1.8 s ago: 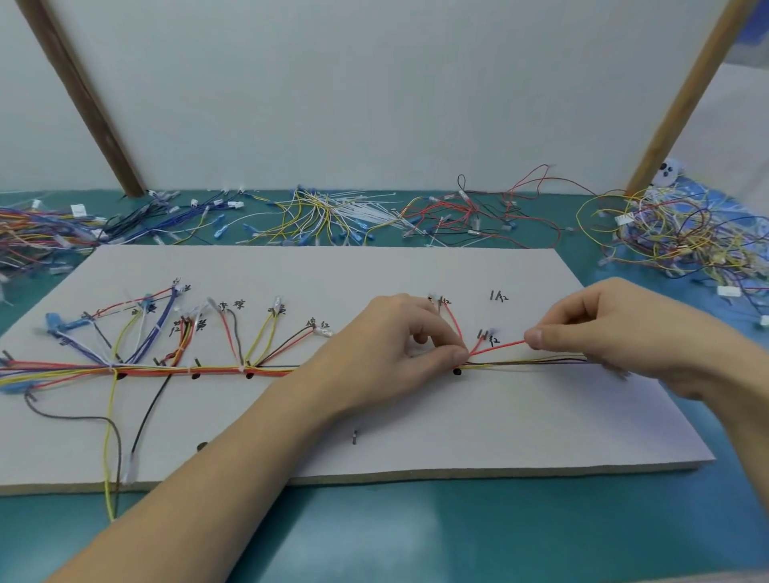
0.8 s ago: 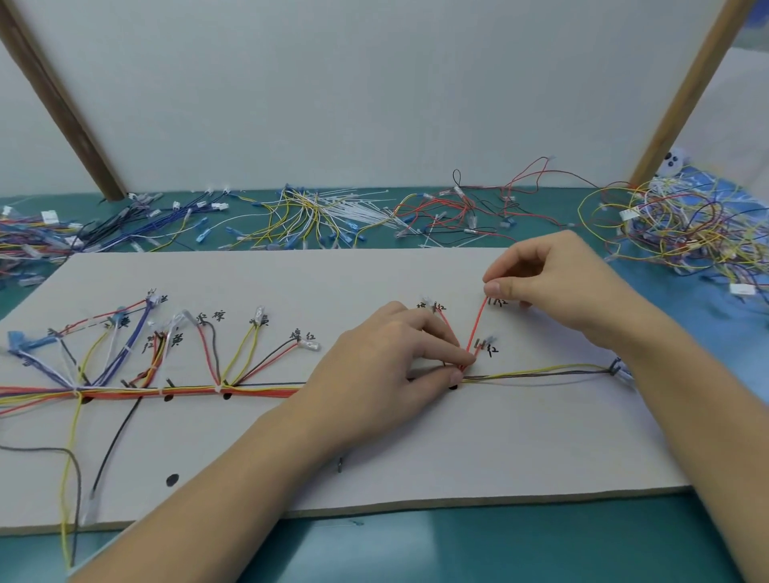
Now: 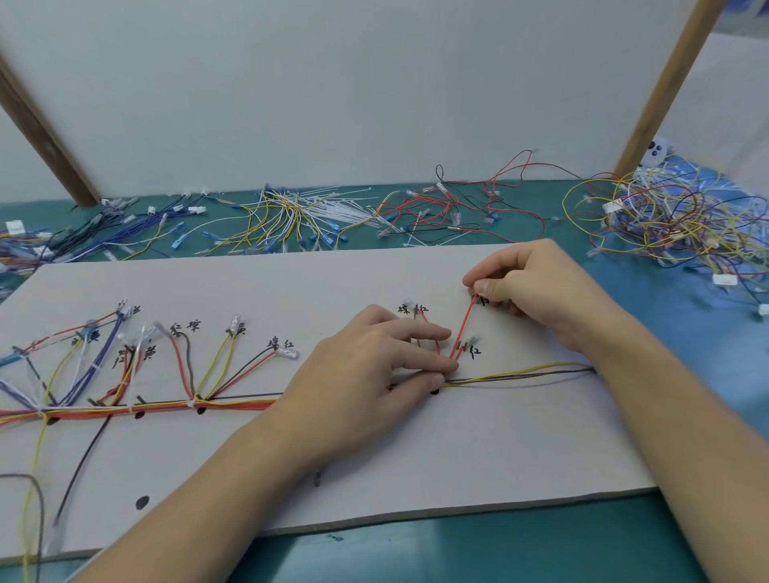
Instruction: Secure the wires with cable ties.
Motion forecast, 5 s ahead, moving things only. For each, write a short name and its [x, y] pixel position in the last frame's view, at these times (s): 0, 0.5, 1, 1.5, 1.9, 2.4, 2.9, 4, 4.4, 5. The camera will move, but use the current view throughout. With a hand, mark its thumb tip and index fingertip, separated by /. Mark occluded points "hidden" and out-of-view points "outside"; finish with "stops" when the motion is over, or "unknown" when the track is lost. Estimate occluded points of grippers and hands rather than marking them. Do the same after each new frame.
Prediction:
red wire with terminal: [464, 325] [466, 326] [463, 331] [462, 334] [451, 320] [447, 319] [447, 319] [452, 322] stops
white cable tie: hidden hidden hidden hidden hidden hidden [358, 215] [291, 246] [299, 253] [327, 257]
left hand: [442, 372]/[462, 361] [442, 374]/[465, 362] [444, 376]/[463, 361] [446, 375]/[468, 360] [434, 359]/[448, 349] [437, 353]/[441, 348] [437, 355]/[439, 349] [318, 287]/[306, 250] [321, 302]/[313, 259] [325, 306]/[327, 264]
right hand: [476, 287]/[467, 286] [474, 284]/[453, 280] [462, 297]/[456, 295] [460, 305]/[458, 308] [413, 232]/[407, 239] [413, 243]/[404, 242] [391, 221]/[402, 230] [355, 259]/[346, 263] [344, 257]/[338, 261] [422, 214]/[406, 219]

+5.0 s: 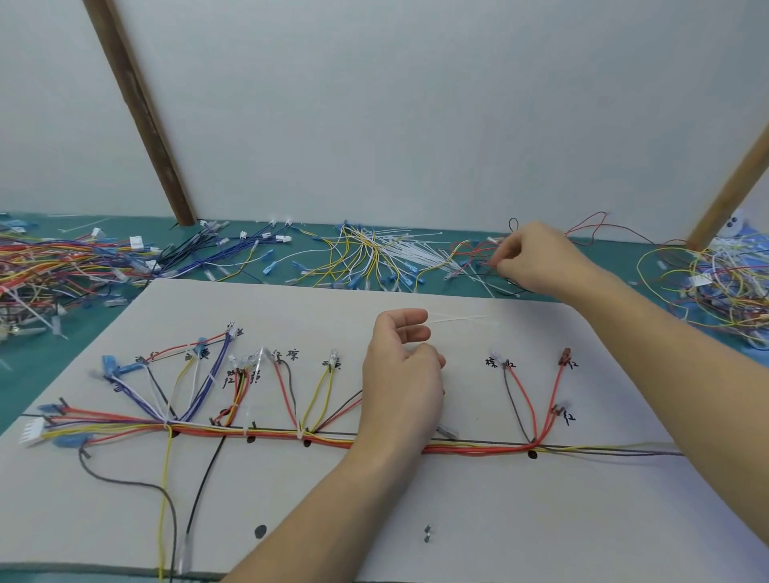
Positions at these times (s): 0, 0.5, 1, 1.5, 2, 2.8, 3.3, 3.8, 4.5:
white cable tie: hidden hidden [483, 280] [485, 274] [463, 311] hidden hidden [440, 320] [440, 320]
white cable tie: hidden hidden [482, 280] [485, 274] [463, 308] [453, 303] [443, 300] [464, 281] [474, 307]
left hand: [424, 353]/[431, 314] [427, 351]/[437, 316] [436, 347]/[448, 321] [439, 347]/[451, 323] [437, 347]/[449, 322] [422, 348]/[429, 320] [425, 348]/[433, 319] [436, 329]/[422, 291] [457, 316]/[461, 315]
right hand: [506, 269]/[489, 271] [492, 285]/[482, 283] [496, 269]/[494, 274] [494, 269]/[502, 274] [471, 310]/[473, 315] [454, 306]/[457, 306] [447, 296]/[445, 303] [468, 296]/[458, 309] [491, 321]/[483, 317]

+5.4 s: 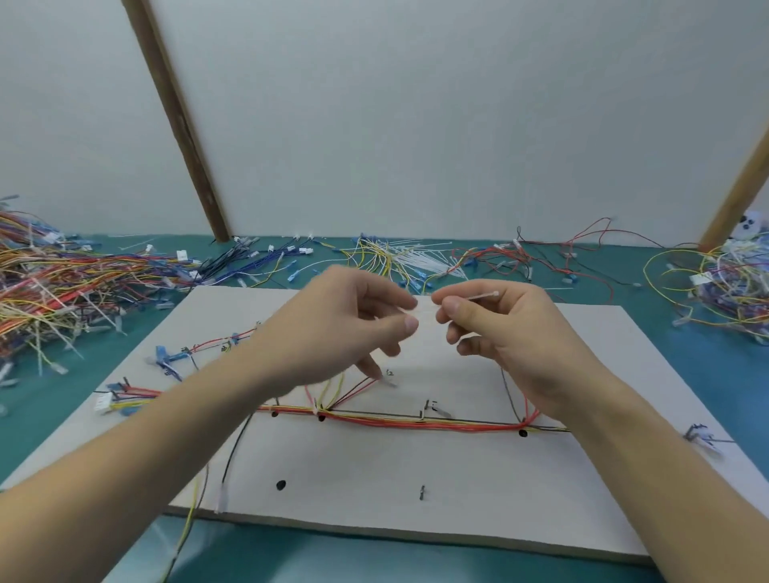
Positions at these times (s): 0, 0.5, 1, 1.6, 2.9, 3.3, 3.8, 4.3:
white cable tie: [466, 298] [466, 323] [447, 327] [450, 320] [418, 373] [414, 391] stops
left hand: [411, 320]/[415, 311] [373, 305]/[382, 302] [408, 359]/[413, 361] [406, 366]/[406, 361] [398, 420]/[406, 408] [402, 426]/[410, 422] [437, 474]/[430, 442] [439, 474]/[422, 440]
right hand: [445, 304]/[434, 304] [443, 325]/[423, 326] [437, 333]/[424, 337] [445, 324]/[430, 322] [424, 369]/[406, 366] [418, 391]/[408, 398] stops

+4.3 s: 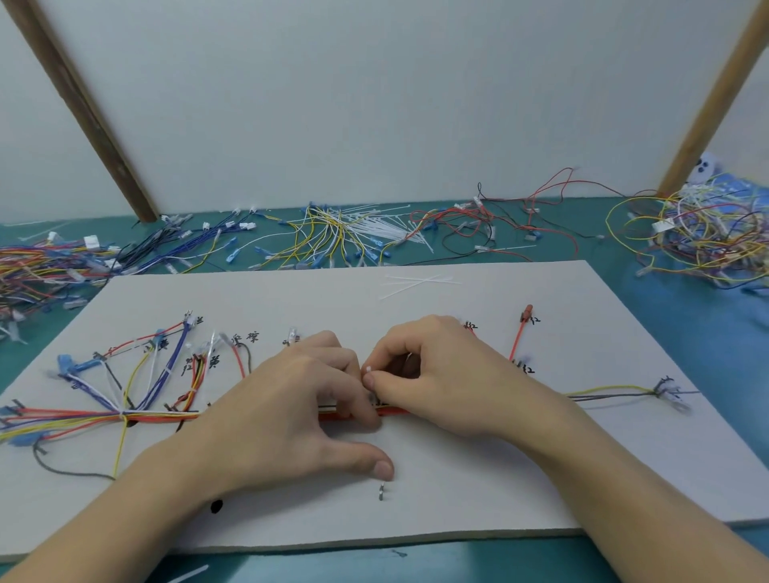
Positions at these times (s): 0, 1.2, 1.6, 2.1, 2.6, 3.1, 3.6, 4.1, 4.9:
left hand: [397, 473]/[378, 433] [381, 405]/[365, 390] [380, 403]/[383, 386] [373, 400]/[381, 384] [372, 399]/[382, 386] [372, 398]/[384, 385] [369, 394]/[379, 385] [367, 394]/[375, 388] [367, 391]/[371, 381]
right hand: [373, 376]/[365, 384] [380, 376]/[365, 373] [381, 372]/[362, 372] [380, 374]/[369, 371] [381, 375]/[367, 373] [380, 374]/[369, 373] [385, 374]/[368, 378] [378, 357]/[376, 383] [378, 365]/[375, 378]

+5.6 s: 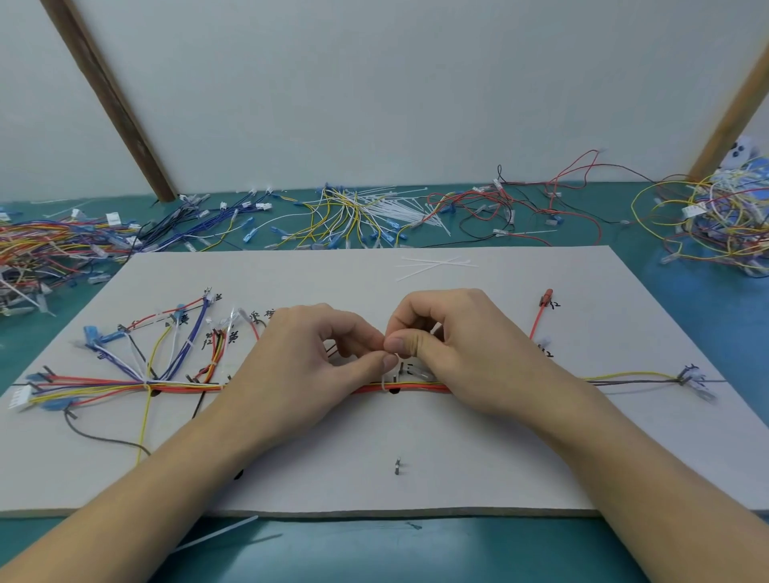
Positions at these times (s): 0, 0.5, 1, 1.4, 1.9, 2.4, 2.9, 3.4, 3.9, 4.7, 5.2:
left hand: [393, 360]/[392, 356] [388, 355]/[383, 363] [386, 359]/[377, 368] [387, 358]/[375, 368] [388, 357]/[384, 365] [390, 357]/[382, 365] [389, 357]/[383, 365] [389, 356]/[381, 363] [391, 359]/[381, 366] [390, 358]/[387, 357] [386, 363]/[382, 344]
right hand: [391, 340]/[392, 349] [385, 341]/[392, 350] [386, 340]/[394, 352] [385, 338]/[395, 354] [390, 341]/[393, 352] [389, 341]/[392, 354] [386, 337]/[393, 351] [385, 335]/[392, 348] [385, 334]/[390, 347] [397, 359]/[383, 344] [398, 350]/[384, 343]

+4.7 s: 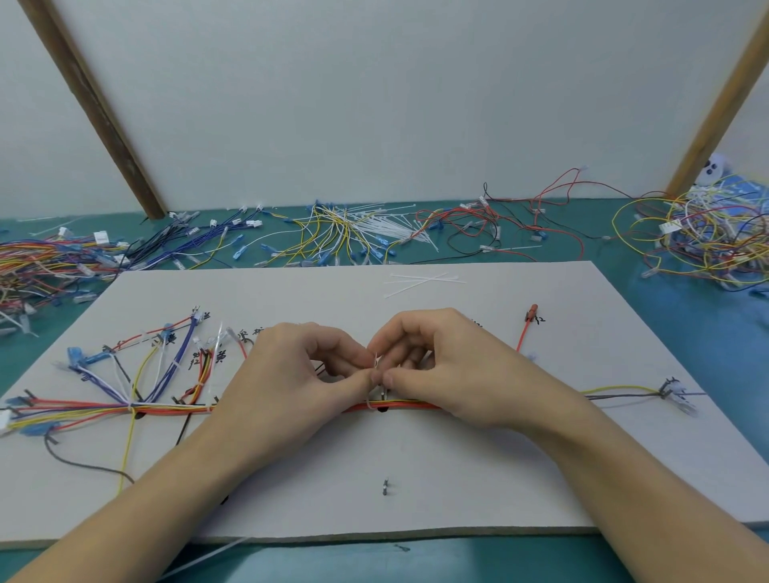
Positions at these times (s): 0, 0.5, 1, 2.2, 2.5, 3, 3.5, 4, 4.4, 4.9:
left hand: [378, 376]/[374, 375] [374, 381]/[369, 362] [374, 386]/[380, 377] [371, 381]/[387, 369] [370, 380]/[386, 371] [370, 378]/[382, 373] [371, 379]/[383, 369] [371, 380]/[382, 373] [376, 378]/[376, 378] [380, 396]/[383, 361]
right hand: [385, 377]/[371, 362] [386, 368]/[372, 361] [384, 364]/[375, 361] [385, 368]/[375, 365] [386, 369]/[376, 367] [390, 364]/[375, 367] [393, 362]/[373, 368] [388, 363]/[375, 368] stops

